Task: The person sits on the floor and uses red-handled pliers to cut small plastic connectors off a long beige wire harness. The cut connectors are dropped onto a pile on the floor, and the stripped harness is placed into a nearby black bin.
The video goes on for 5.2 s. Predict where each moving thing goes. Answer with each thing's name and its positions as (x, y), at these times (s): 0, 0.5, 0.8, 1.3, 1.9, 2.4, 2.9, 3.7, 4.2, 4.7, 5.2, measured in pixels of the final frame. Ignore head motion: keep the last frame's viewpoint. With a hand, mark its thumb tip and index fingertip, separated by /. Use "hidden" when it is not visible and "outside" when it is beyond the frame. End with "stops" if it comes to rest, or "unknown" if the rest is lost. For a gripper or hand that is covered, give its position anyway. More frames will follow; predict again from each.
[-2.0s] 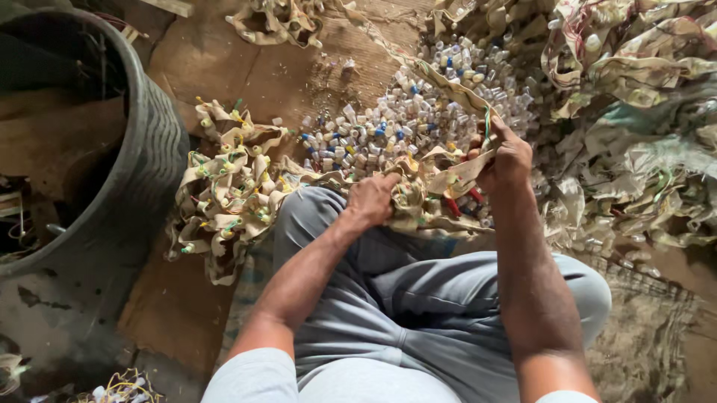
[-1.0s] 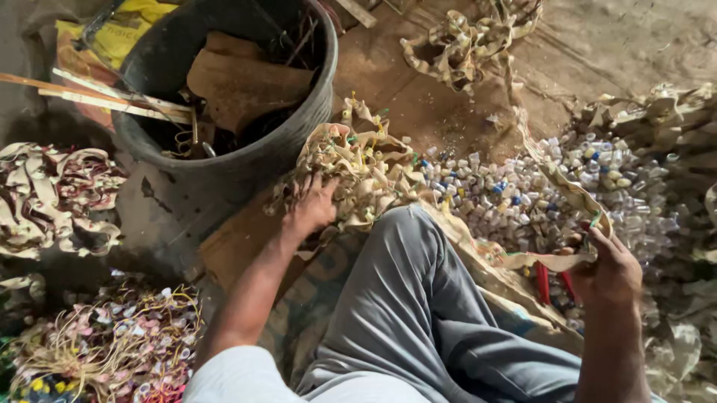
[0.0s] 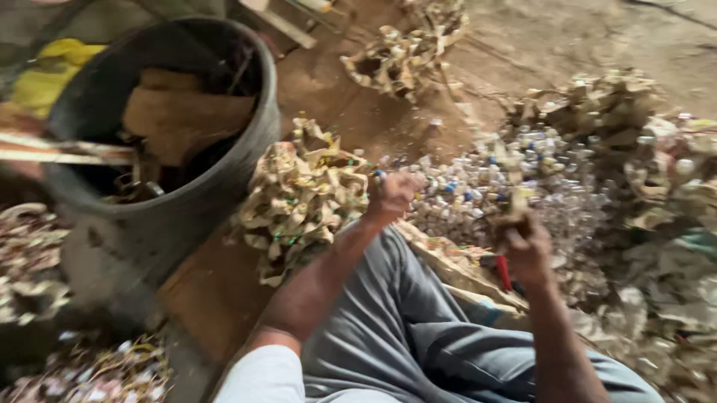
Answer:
long beige strip with white plastic connectors: (504, 157) (457, 162) (460, 162) (465, 170) (458, 160) (460, 168) (457, 163) (465, 165) (465, 162) (465, 165) (475, 168)
left hand: (407, 176)/(404, 176) (468, 210)/(476, 215) (470, 209)/(478, 212) (486, 242)/(486, 247) (478, 216)/(481, 220) (476, 213)/(478, 213) (476, 211)/(477, 211) (487, 222)/(493, 228) (483, 219)/(489, 225) (483, 221)/(488, 223) (492, 248)/(501, 254)
right hand: (505, 221)/(503, 217) (469, 245)/(480, 235) (477, 229)/(472, 233) (506, 217)/(501, 221) (487, 227)/(489, 225) (485, 228)/(492, 223) (497, 227)/(499, 217) (492, 219)/(490, 224) (490, 224)/(497, 215) (495, 226)/(497, 220) (513, 220)/(502, 211)

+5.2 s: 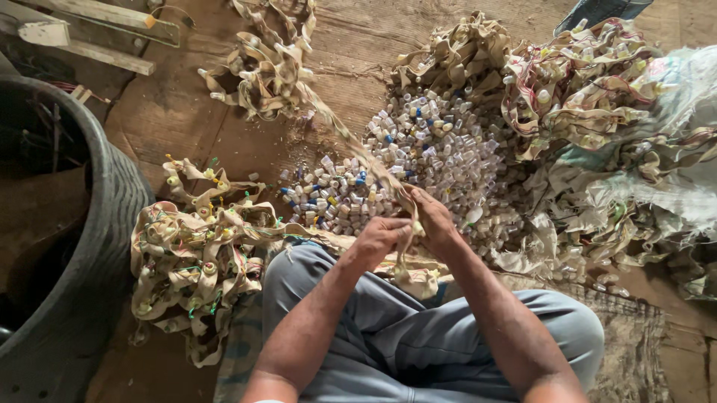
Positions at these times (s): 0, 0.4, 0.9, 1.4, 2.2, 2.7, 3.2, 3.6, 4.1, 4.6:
left hand: (408, 228)/(417, 229) (396, 216)/(406, 214) (387, 205)/(392, 204) (388, 204)/(392, 202) (400, 242)/(394, 243) (388, 199)/(398, 207) (381, 202)/(390, 204) (385, 203)/(394, 205) (415, 258)/(413, 253) (387, 198)/(393, 207)
right hand: (416, 193)/(404, 187) (409, 200)/(407, 190) (399, 209)/(400, 192) (403, 208)/(400, 203) (405, 200)/(399, 208) (402, 201)/(398, 202) (417, 207)/(408, 194) (423, 194)/(422, 185) (404, 203)/(405, 200) (399, 213)/(396, 207)

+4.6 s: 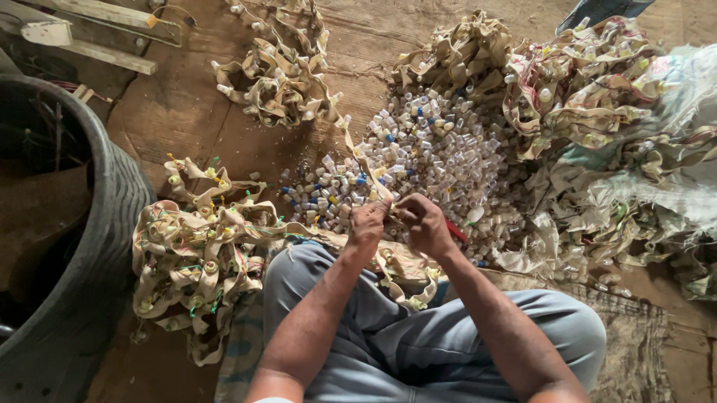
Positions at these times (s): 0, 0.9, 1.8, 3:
left hand: (389, 199)/(395, 208) (405, 223)/(409, 229) (388, 199)/(395, 204) (408, 218)/(412, 229)
right hand: (401, 214)/(398, 207) (421, 191)/(419, 184) (403, 210)/(406, 200) (416, 194)/(410, 195)

